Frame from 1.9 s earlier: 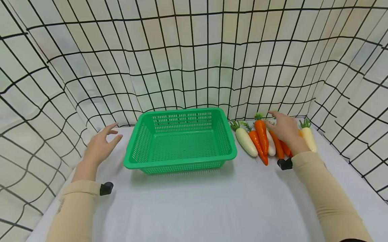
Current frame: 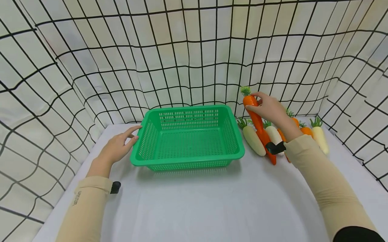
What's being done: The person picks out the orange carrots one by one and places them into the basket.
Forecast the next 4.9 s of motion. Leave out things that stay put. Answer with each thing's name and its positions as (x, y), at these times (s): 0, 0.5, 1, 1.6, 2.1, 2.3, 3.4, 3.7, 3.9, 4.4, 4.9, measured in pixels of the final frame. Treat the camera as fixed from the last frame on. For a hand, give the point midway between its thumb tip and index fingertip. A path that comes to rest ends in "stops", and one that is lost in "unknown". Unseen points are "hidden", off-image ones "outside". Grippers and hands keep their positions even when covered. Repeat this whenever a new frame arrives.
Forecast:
orange carrot with green top: (254, 113) (228, 113) (204, 113) (185, 125) (177, 136) (174, 138) (171, 144) stops
right hand: (240, 100) (214, 100) (191, 101) (172, 112) (164, 125) (164, 127) (170, 126) (176, 119) (184, 115) (227, 115) (248, 124)

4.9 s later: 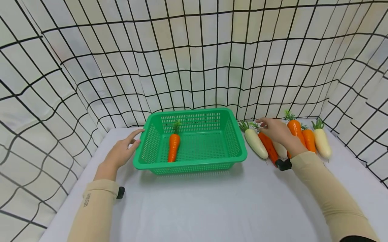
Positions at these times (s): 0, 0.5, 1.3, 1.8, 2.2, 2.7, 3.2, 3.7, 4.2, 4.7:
orange carrot with green top: (269, 147) (269, 147) (269, 146) (270, 140) (269, 123) (252, 112) (222, 120) (202, 128) (193, 131) (191, 142)
right hand: (249, 126) (249, 126) (251, 128) (259, 115) (266, 99) (248, 86) (214, 94) (195, 105) (186, 110) (184, 121)

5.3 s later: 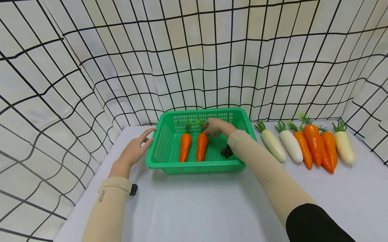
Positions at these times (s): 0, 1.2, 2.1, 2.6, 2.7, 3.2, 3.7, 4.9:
orange carrot with green top: (313, 143) (313, 143) (313, 143) (317, 144) (317, 144) (312, 128) (283, 113) (227, 117)
right hand: (196, 131) (239, 113) (298, 124) (300, 128) (300, 128) (293, 112) (265, 96) (212, 102)

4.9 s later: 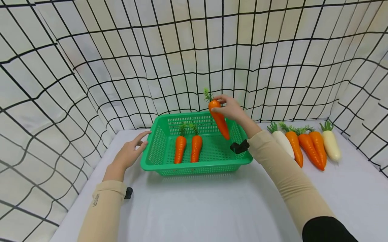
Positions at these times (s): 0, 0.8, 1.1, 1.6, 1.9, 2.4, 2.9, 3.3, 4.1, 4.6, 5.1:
orange carrot with green top: (219, 118) (213, 134) (212, 137) (209, 143) (208, 146) stops
right hand: (205, 105) (196, 122) (195, 126) (198, 132) (199, 137) (201, 133) (219, 115) (252, 116) (285, 133) (283, 135) (281, 133)

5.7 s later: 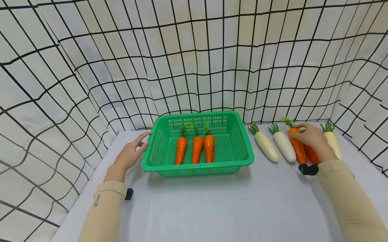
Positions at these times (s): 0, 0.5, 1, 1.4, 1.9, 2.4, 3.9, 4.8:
light orange carrot with green top: (298, 145) (300, 143) (295, 134) (284, 126) (262, 120) (244, 120) (220, 137) (217, 148)
right hand: (285, 131) (288, 128) (284, 116) (274, 108) (252, 102) (234, 102) (207, 123) (207, 141)

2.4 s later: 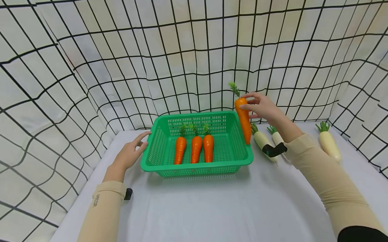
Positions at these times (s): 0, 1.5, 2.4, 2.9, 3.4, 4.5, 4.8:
light orange carrot with green top: (244, 120) (219, 137) (217, 148) stops
right hand: (233, 102) (206, 123) (206, 141) (207, 132) (229, 118) (286, 137) (287, 140)

